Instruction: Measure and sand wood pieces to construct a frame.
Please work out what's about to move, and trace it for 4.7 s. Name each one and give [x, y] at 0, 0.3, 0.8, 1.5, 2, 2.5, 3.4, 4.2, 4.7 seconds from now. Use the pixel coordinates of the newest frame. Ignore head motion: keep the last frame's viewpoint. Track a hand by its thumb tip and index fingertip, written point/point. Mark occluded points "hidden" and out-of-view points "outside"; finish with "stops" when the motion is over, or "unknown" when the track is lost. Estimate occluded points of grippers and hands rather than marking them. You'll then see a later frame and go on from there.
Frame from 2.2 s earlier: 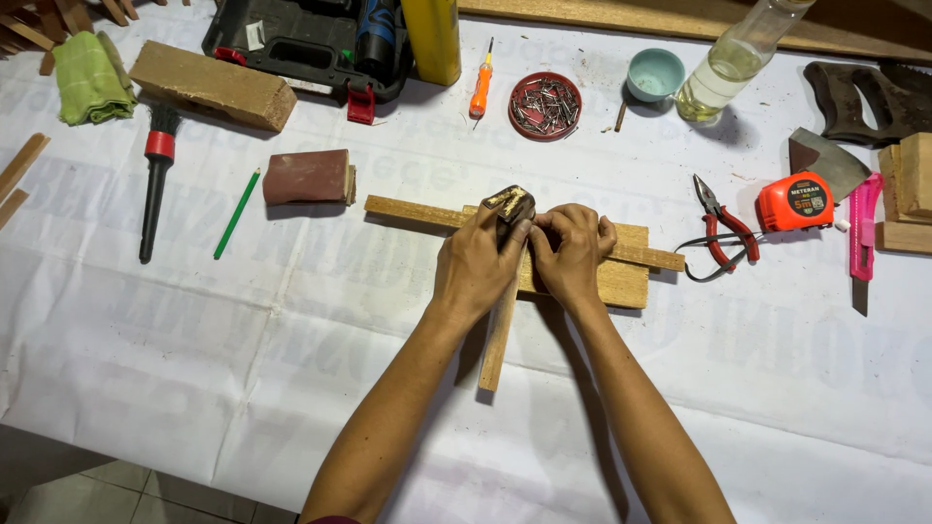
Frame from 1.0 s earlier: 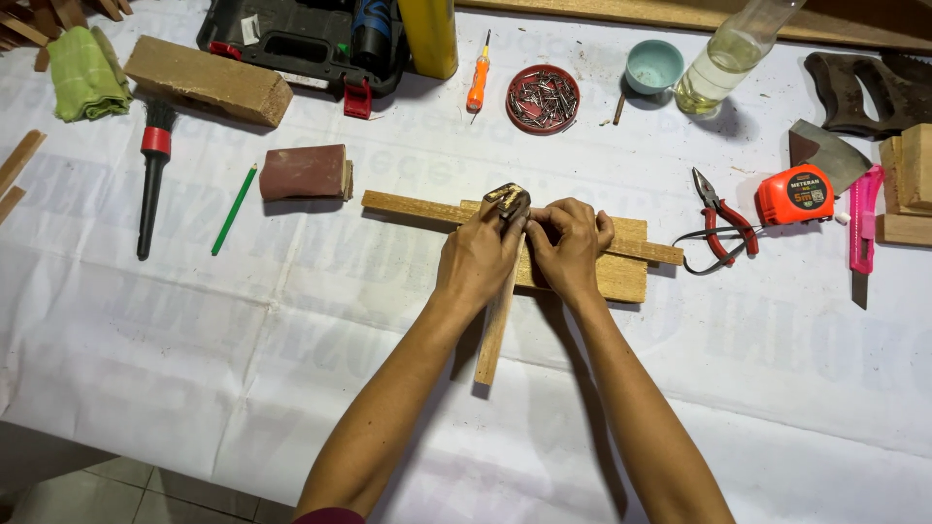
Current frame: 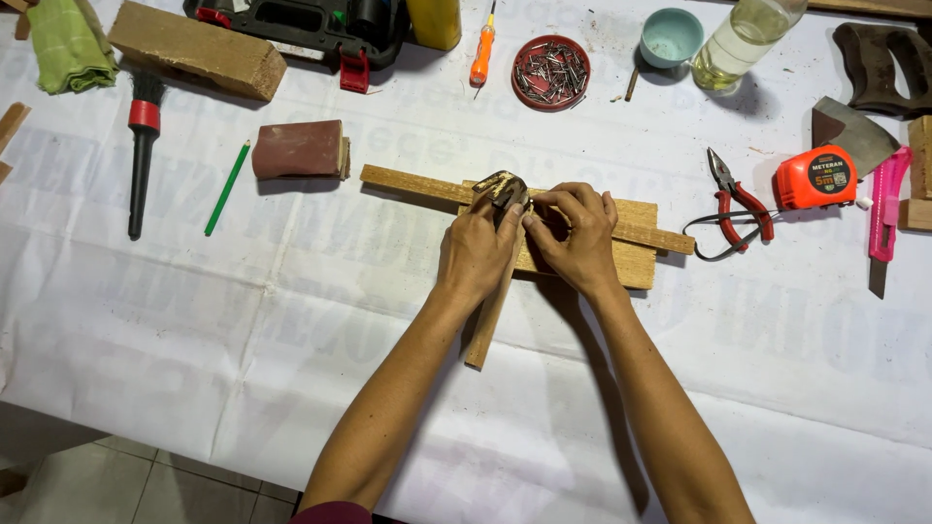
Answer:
claw hammer: [498, 201] [498, 204] [516, 197] [518, 202] [517, 203] [521, 220] [492, 224] [490, 223] [509, 212]
left hand: [519, 209]/[509, 229] [515, 209]/[507, 229] [529, 205]/[508, 196] [527, 214]/[510, 202] [532, 208]/[515, 197] [526, 220]/[512, 210] [524, 251]/[488, 219] [510, 238]/[486, 219] [520, 222]/[507, 210]

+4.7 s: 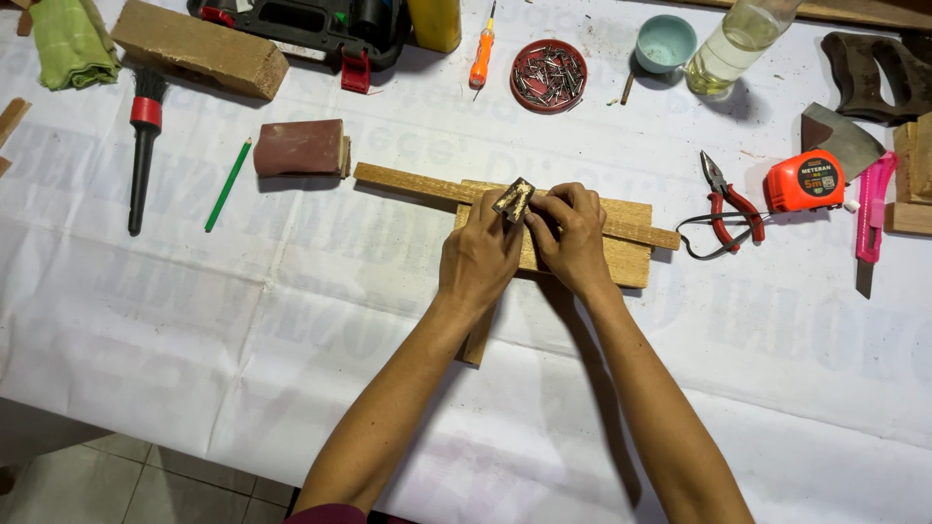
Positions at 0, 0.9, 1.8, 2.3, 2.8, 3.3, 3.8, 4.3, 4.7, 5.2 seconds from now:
claw hammer: [510, 210] [473, 250] [210, 201] [176, 147] [177, 145] [180, 165] [180, 165] [180, 165] hidden hidden
left hand: [521, 218]/[509, 207] [478, 260]/[459, 246] [221, 216]/[194, 191] [191, 163]/[168, 143] [195, 157]/[174, 135] [217, 165]/[191, 125] [420, 233]/[416, 197] [585, 326]/[590, 290] [674, 381]/[697, 351] outside
right hand: [528, 217]/[535, 202] [483, 265]/[484, 217] [225, 242]/[190, 167] [206, 169]/[181, 122] [217, 165]/[192, 121] [243, 185]/[209, 135] [435, 258]/[425, 201] [588, 341]/[601, 295] [680, 404]/[699, 367] outside

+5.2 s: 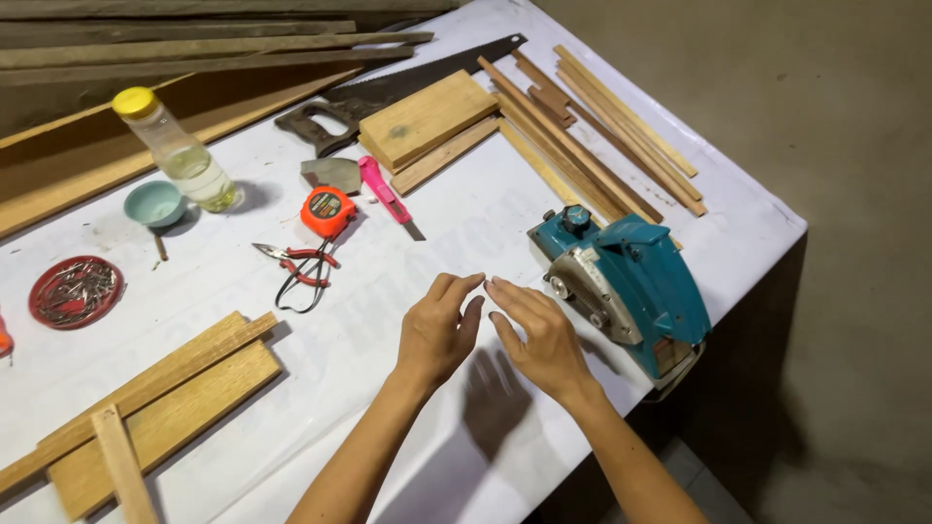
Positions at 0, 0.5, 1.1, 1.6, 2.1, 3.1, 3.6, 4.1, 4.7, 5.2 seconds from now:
long pale wood stick: hidden [597, 124] [562, 127] [575, 137] [577, 129] [594, 106] [609, 99] [596, 108] [577, 119] [587, 95]
yellowish wood strip: hidden hidden hidden [584, 167] [590, 171] [589, 172] [572, 178] [574, 154] [566, 144] [572, 144]
left hand: [478, 300]/[480, 276] [581, 170]/[585, 155] [555, 176]/[560, 168] [548, 165]/[557, 153] [553, 167]/[559, 161] [552, 189]/[580, 154] [558, 170]/[561, 159] [556, 144]/[563, 138] [558, 169]/[562, 164] [543, 178]/[559, 164]
right hand: [495, 314]/[488, 282] [658, 169]/[655, 152] [597, 207]/[604, 181] [623, 176]/[621, 156] [618, 183]/[623, 157] [636, 155]/[635, 149] [642, 141]/[639, 138] [634, 148]/[632, 141] [625, 162]/[623, 153] [637, 145]/[633, 137]

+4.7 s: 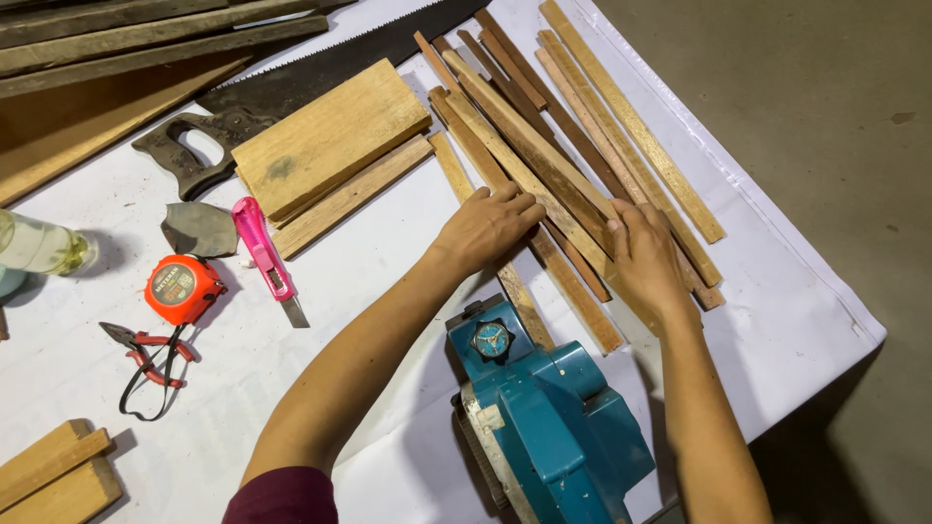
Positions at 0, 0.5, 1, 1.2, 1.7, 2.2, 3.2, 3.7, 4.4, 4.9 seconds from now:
flat light-brown wood strip: [629, 157] [629, 157] [629, 157] [629, 157] [619, 144] [584, 139] [272, 400] [241, 523] [244, 491] [244, 491]
long pale wood stick: [550, 157] [558, 135] [538, 188] [543, 200] [539, 198] [554, 205] [554, 205] [554, 205] hidden hidden
left hand: [522, 225]/[531, 214] [499, 237]/[522, 220] [523, 234]/[537, 221] [542, 225]/[538, 214] [540, 208]/[551, 194] [557, 194]/[579, 143] [238, 432]/[244, 413] outside outside outside
right hand: [615, 224]/[618, 204] [628, 214]/[627, 194] [588, 239]/[594, 212] [591, 233]/[596, 208] [650, 213]/[654, 187] [628, 200]/[644, 175] [341, 393]/[295, 368] outside outside outside

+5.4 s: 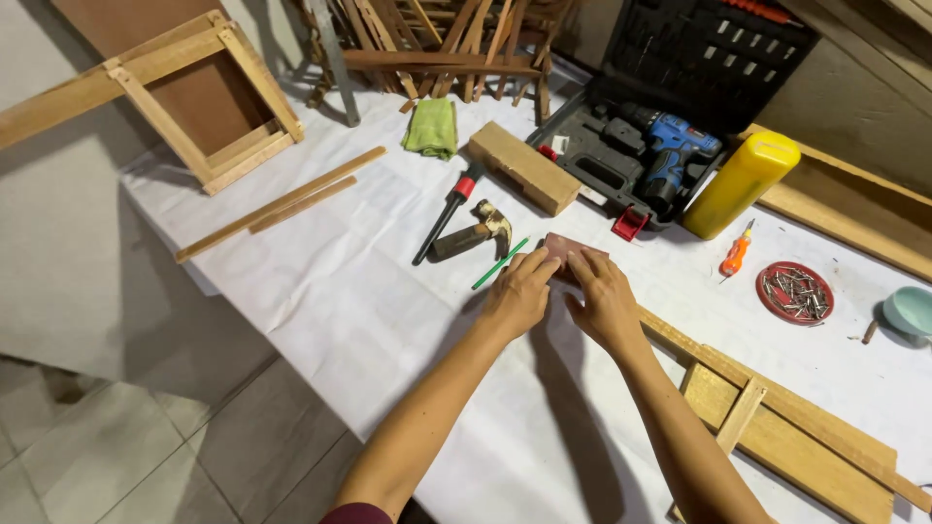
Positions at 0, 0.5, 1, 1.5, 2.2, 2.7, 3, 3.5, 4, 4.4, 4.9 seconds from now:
reddish-brown sandpaper: [574, 255] [572, 245] [690, 396] outside [764, 517] outside [755, 503] outside outside [727, 499] outside
left hand: [546, 288]/[556, 262] [554, 260]/[565, 240] [688, 438]/[689, 405] outside outside outside outside outside outside outside/[753, 513] outside
right hand: [570, 294]/[572, 253] [596, 270]/[584, 241] [727, 449]/[711, 415] outside outside outside outside outside outside outside outside

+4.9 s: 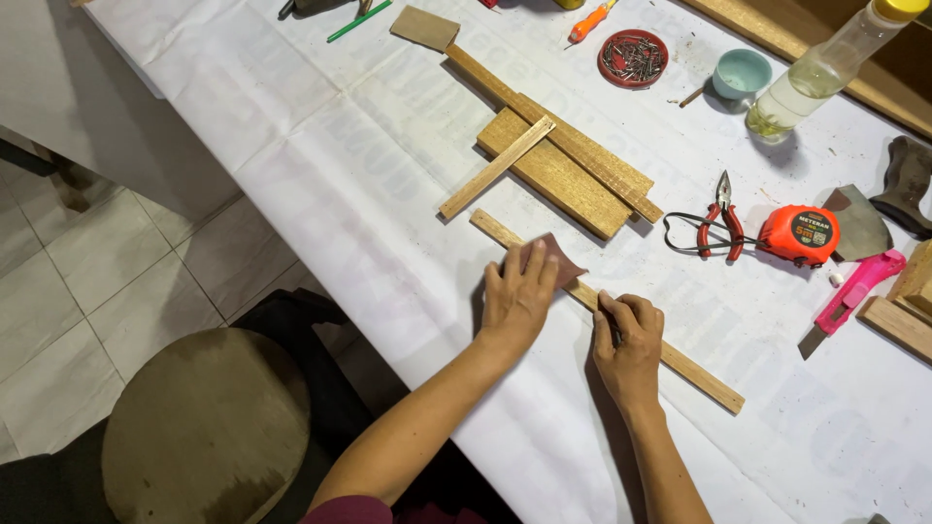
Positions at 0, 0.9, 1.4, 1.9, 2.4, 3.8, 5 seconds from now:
reddish-brown sandpaper: [553, 261] [518, 242] [545, 258] [543, 248] [530, 252] [577, 293] [516, 246]
left hand: [534, 293]/[554, 255] [502, 274]/[517, 234] [528, 289]/[544, 249] [528, 282]/[544, 243] [516, 283]/[535, 244] [561, 318]/[573, 280] [505, 284]/[519, 237]

